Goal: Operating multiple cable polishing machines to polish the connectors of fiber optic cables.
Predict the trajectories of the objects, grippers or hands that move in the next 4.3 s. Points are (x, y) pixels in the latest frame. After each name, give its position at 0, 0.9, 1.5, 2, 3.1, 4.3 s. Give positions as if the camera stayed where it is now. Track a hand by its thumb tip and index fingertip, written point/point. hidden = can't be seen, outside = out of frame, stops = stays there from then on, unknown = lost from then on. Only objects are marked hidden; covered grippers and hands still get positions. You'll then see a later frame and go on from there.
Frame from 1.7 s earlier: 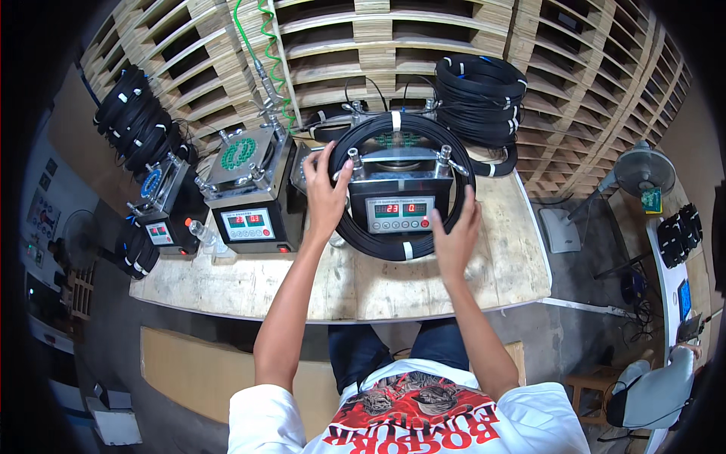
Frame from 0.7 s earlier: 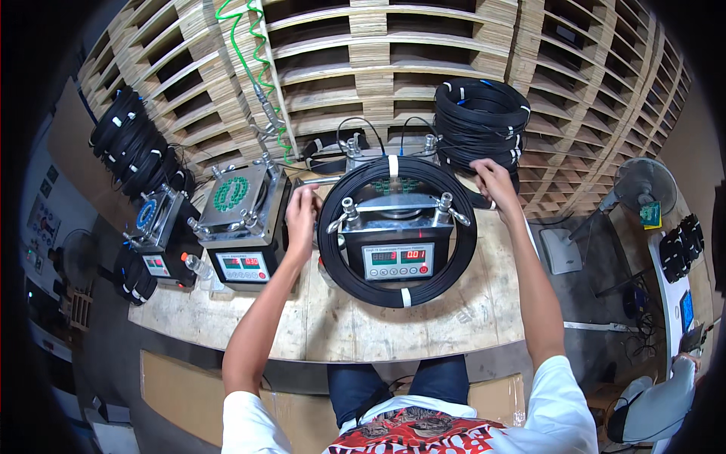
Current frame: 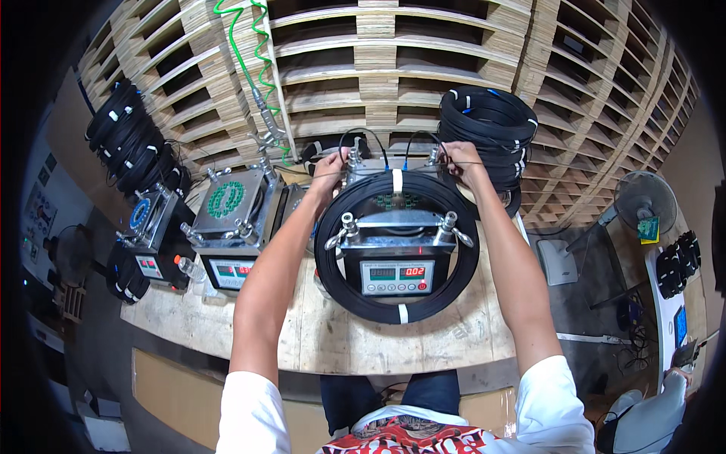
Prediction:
left hand: (348, 149)/(352, 157) (348, 160)/(346, 158) (347, 160)/(350, 163) (354, 164)/(346, 141) (351, 161)/(348, 158) (355, 158)/(350, 150)
right hand: (438, 143)/(437, 154) (440, 162)/(432, 164) (437, 164)/(433, 165) (449, 160)/(442, 157) (435, 165)/(433, 160) (443, 159)/(444, 154)

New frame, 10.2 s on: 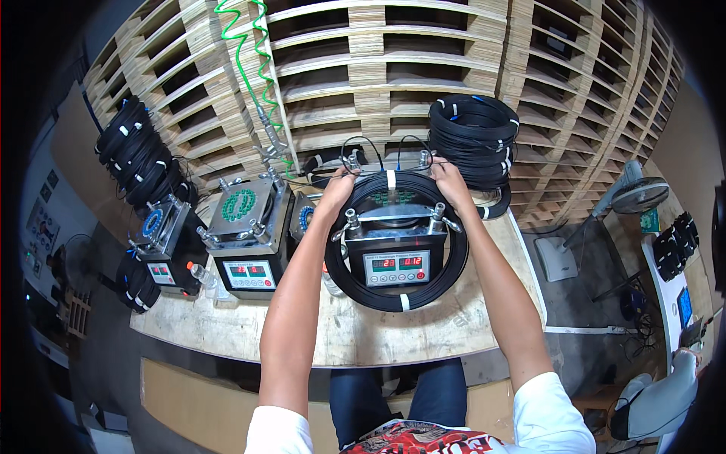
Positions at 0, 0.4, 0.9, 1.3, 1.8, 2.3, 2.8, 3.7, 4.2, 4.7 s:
left hand: (353, 172)/(351, 171) (346, 174)/(344, 156) (342, 176)/(332, 154) (343, 176)/(333, 157) (345, 174)/(334, 165) (349, 175)/(343, 168) (348, 179)/(339, 166) (351, 172)/(335, 163) (350, 171)/(335, 159) (350, 173)/(332, 164)

